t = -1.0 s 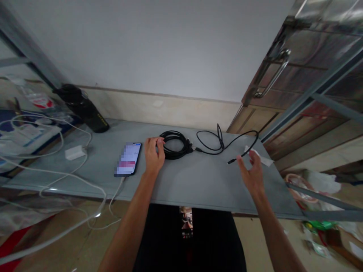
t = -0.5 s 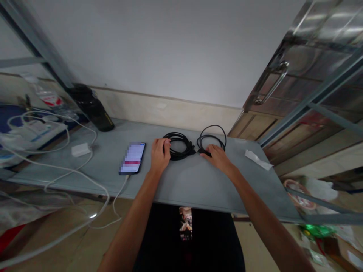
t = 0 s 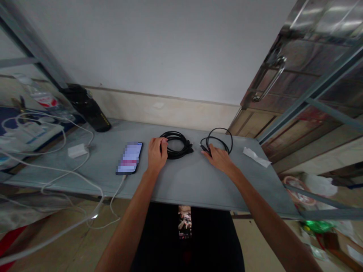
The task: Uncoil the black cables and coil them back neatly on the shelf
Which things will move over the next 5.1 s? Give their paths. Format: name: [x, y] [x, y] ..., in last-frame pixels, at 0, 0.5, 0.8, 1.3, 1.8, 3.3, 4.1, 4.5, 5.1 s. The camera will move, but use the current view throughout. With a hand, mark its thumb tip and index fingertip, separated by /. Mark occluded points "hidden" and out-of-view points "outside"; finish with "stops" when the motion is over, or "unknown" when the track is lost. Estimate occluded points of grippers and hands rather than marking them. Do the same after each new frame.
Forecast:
thin black cable: [217, 142] [218, 137] [221, 137] [229, 133] [219, 135] [221, 141] [219, 137] [218, 137] [208, 141]
left hand: [165, 141]/[168, 142] [167, 141]/[169, 142] [181, 144]/[179, 145] [219, 135]/[218, 133] [208, 133]/[207, 138] [203, 131]/[208, 134] [176, 130]/[183, 127] [178, 130]/[185, 127] [194, 131]/[203, 134]
right hand: [203, 153]/[208, 150] [204, 143]/[207, 143] [209, 141]/[209, 144] [220, 138]/[213, 140] [211, 141]/[206, 139] [218, 138]/[214, 141] [259, 133]/[252, 138] [253, 132]/[247, 134] [198, 157]/[198, 156]

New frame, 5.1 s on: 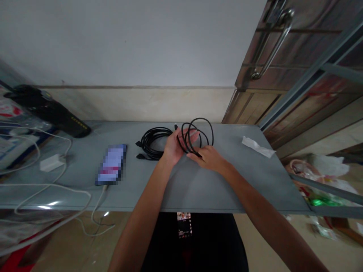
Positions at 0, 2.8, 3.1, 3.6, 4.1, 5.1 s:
thin black cable: [196, 137] [213, 158] [205, 136] [181, 127] [162, 137] [189, 142]
thick black cable: [155, 143] [155, 143] [155, 143] [155, 143] [155, 143] [188, 147]
thick black cable: [155, 145] [155, 145] [155, 145] [155, 145] [155, 145] [187, 149]
left hand: [180, 126]/[190, 128] [214, 177]/[215, 173] [202, 136]/[205, 148] [170, 131]/[168, 127] [147, 139]/[142, 133] [172, 138]/[172, 134]

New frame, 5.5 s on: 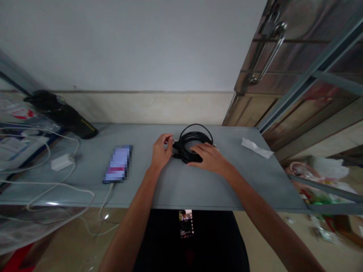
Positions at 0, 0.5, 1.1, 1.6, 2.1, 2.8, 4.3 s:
right hand: [187, 163]/[191, 151] [185, 230]/[178, 223] [191, 213]/[187, 210] [188, 210]/[180, 197] [188, 212]/[179, 198] [185, 216]/[179, 207] unknown

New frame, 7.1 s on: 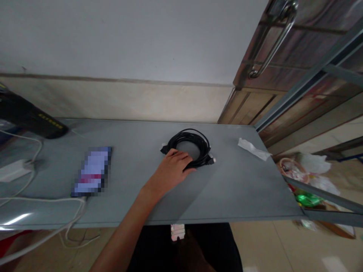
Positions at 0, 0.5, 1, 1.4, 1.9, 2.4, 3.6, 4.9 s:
thin black cable: [189, 146] [189, 146] [189, 146] [197, 147] [214, 148] [227, 133] [169, 196] [143, 193]
thick black cable: [188, 150] [188, 150] [188, 150] [196, 152] [212, 152] stops
thick black cable: [188, 152] [188, 152] [188, 152] [196, 154] [212, 155] stops
left hand: [195, 169]/[193, 166] [186, 171]/[189, 155] [178, 174]/[176, 155] [171, 172]/[168, 154] [170, 172]/[171, 161] [169, 172]/[171, 164] [77, 218]/[104, 192] [124, 184]/[138, 175]
right hand: [170, 249]/[172, 236] [183, 253]/[176, 241] [183, 182]/[186, 157] [193, 175]/[197, 168] [211, 164]/[211, 157] [234, 133]/[225, 138] [272, 188]/[250, 180] [157, 218]/[158, 208]

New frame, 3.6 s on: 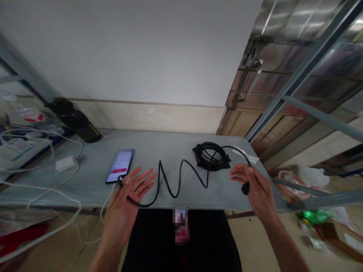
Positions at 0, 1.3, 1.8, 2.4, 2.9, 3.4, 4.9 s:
thin black cable: [183, 172] [166, 171] [167, 161] [165, 156] stops
left hand: [133, 177]/[141, 170] [155, 164]/[162, 161] [147, 160]/[152, 159] [161, 157]/[159, 158] [161, 167]/[149, 153] [173, 180]/[171, 172] [159, 171]/[158, 166]
right hand: [248, 169]/[236, 167] [172, 194]/[172, 188] [182, 246]/[176, 240] [190, 251]/[184, 242] [197, 255]/[185, 240] [197, 264]/[187, 257] [188, 253]/[181, 248]

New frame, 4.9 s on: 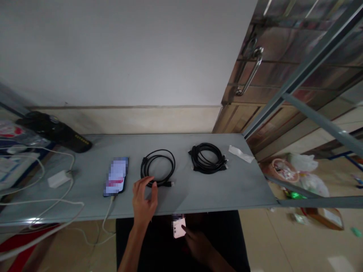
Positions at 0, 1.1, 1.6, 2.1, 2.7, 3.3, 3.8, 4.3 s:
thick black cable: [207, 157] [207, 157] [208, 156] [208, 157] [202, 200] [194, 200] [191, 195] [210, 186]
left hand: [155, 184]/[154, 179] [213, 179]/[215, 163] [214, 166]/[209, 164] [207, 151]/[203, 152] [186, 191]/[186, 192] [193, 203]/[198, 197] [172, 221]/[183, 205] [98, 200]/[112, 180]
right hand: [189, 244]/[183, 240] [198, 235]/[192, 234] [204, 229]/[198, 232] [202, 230]/[197, 234] [212, 224]/[198, 226] [210, 207]/[215, 199] [244, 202]/[241, 208] [325, 199]/[322, 220]

